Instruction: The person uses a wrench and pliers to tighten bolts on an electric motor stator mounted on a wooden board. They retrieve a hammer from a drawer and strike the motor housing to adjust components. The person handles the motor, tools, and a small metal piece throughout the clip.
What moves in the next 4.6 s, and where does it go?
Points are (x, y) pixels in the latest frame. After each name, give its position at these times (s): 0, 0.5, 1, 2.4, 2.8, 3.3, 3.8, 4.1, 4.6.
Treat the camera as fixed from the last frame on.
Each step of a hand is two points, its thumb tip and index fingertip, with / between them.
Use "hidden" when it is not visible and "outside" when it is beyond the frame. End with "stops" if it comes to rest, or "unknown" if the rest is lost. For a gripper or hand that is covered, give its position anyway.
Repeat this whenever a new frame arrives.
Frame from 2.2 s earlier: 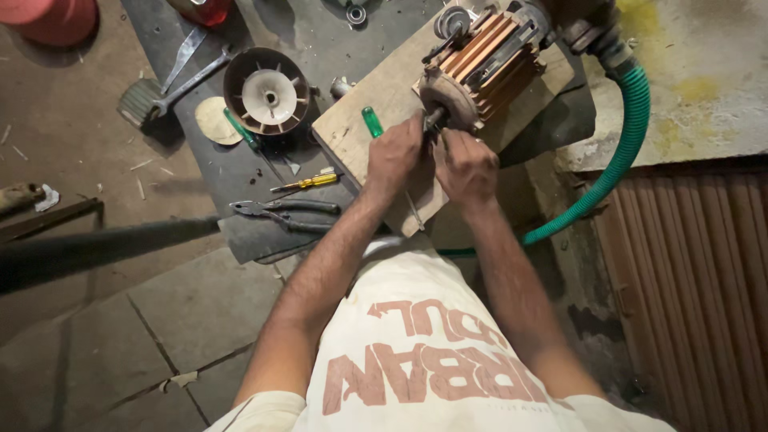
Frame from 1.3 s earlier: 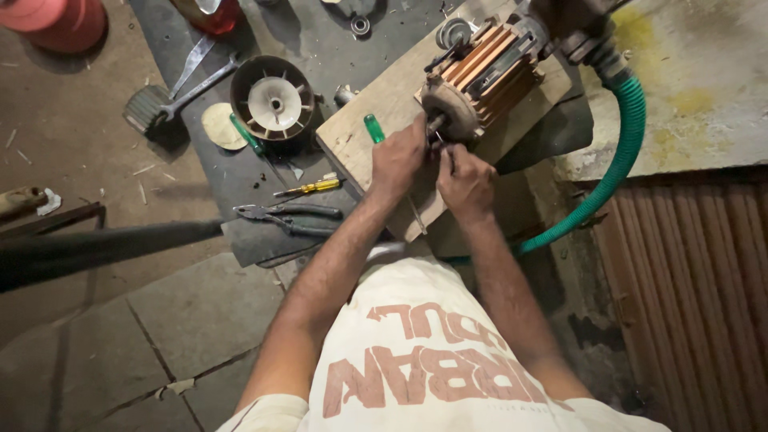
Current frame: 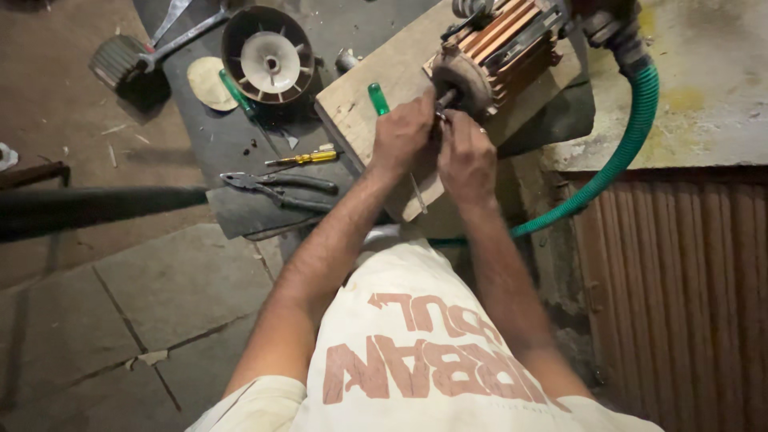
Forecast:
small silver wrench: (442, 116) hidden hidden hidden hidden (427, 79) hidden hidden hidden
left hand: (424, 115)/(428, 90) (436, 121)/(425, 110) (420, 104)/(414, 76) (416, 104)/(405, 70) (414, 99)/(364, 53) (421, 93)/(423, 92) (395, 86)/(404, 78) (400, 82)/(409, 78) (404, 84)/(412, 78)
right hand: (444, 117)/(446, 105) (444, 130)/(422, 94) (449, 103)/(443, 77) (465, 113)/(451, 87) (425, 80)/(423, 74) (431, 64)/(435, 67) (466, 106)/(461, 74) (456, 99)/(449, 76) (445, 105)/(450, 108)

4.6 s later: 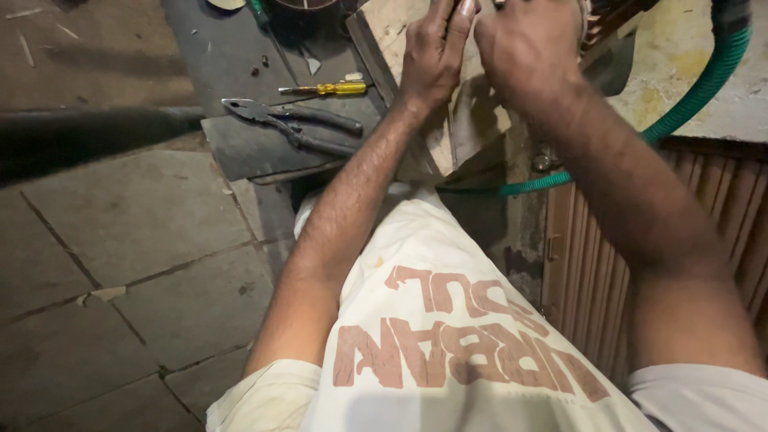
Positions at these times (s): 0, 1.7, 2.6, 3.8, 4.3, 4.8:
small silver wrench: hidden hidden hidden (518, 91) (519, 107) (513, 111)
long green-handled screwdriver: (451, 130) (451, 130) (451, 130) hidden (307, 52) (309, 46)
left hand: (466, 6)/outside (474, 13)/(473, 13) (454, 38)/(465, 4) (450, 78)/(444, 73) (239, 28)/(210, 19) (243, 21)/(223, 15)

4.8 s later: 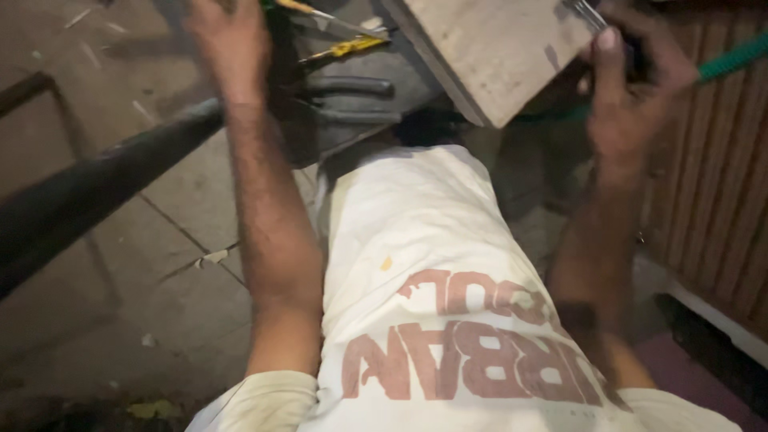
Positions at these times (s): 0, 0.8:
long green-handled screwdriver: (306, 10) (299, 30)
left hand: outside (245, 4)/outside
right hand: (607, 32)/(606, 21) outside/(614, 8)

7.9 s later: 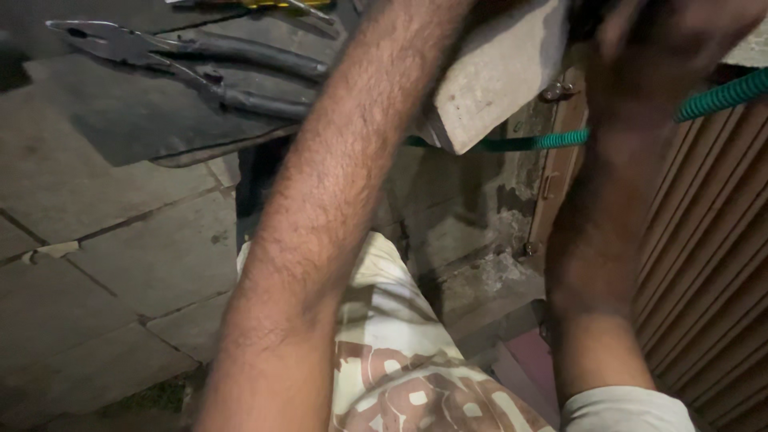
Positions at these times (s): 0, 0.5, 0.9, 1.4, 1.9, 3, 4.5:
black-handled pliers: (186, 62) (186, 62) (186, 62) (186, 62) (186, 62) (186, 62) (514, 27)

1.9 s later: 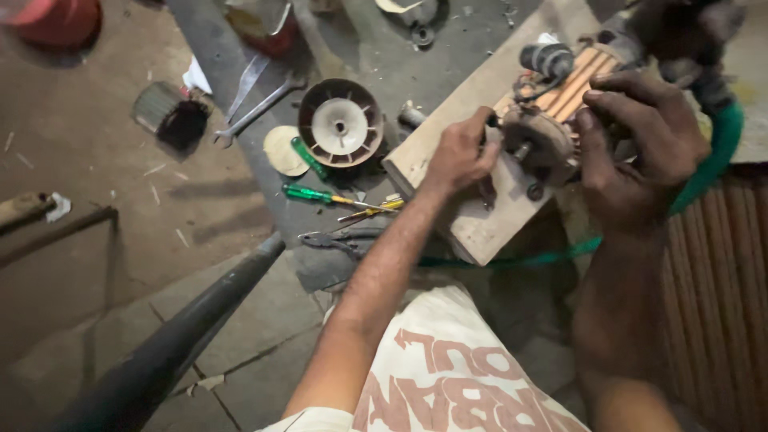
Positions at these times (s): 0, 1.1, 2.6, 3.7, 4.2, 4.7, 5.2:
black-handled pliers: (340, 242) (340, 242) (492, 206) (493, 195) (484, 191) (490, 184) (486, 184)
left hand: (493, 140)/(491, 114) (411, 173)/(412, 161) (404, 211)/(411, 208) (456, 197)/(440, 171) (456, 188)/(444, 170) (470, 180)/(448, 147) (461, 186)/(445, 152)
right hand: (573, 130)/(580, 122) (513, 222)/(517, 214) (500, 212)/(459, 195) (481, 195)/(459, 178) (479, 192)/(469, 183) (509, 186)/(470, 172) (495, 187)/(459, 178)

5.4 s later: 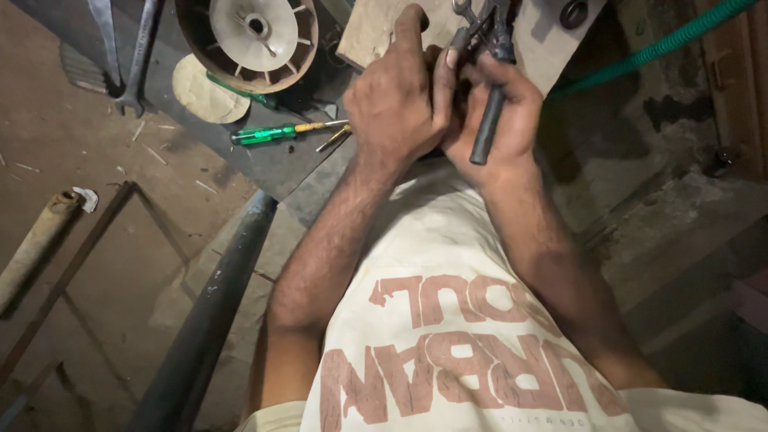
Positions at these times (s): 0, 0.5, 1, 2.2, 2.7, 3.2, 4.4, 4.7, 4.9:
left hand: (450, 52)/(414, 7) (541, 99)/(478, 1) (460, 45)/(429, 18) (442, 57)/(431, 32) (475, 52)/(450, 8) (422, 46)/(409, 15) (457, 40)/(435, 43) (460, 35)/(440, 25) (436, 34)/(421, 25)
right hand: (491, 55)/(452, 45) (455, 89)/(448, 79) (481, 83)/(450, 76) (482, 83)/(457, 68) (503, 81)/(459, 46) (472, 74)/(446, 56) (503, 76)/(456, 64) (518, 66)/(469, 49) (510, 72)/(458, 61)

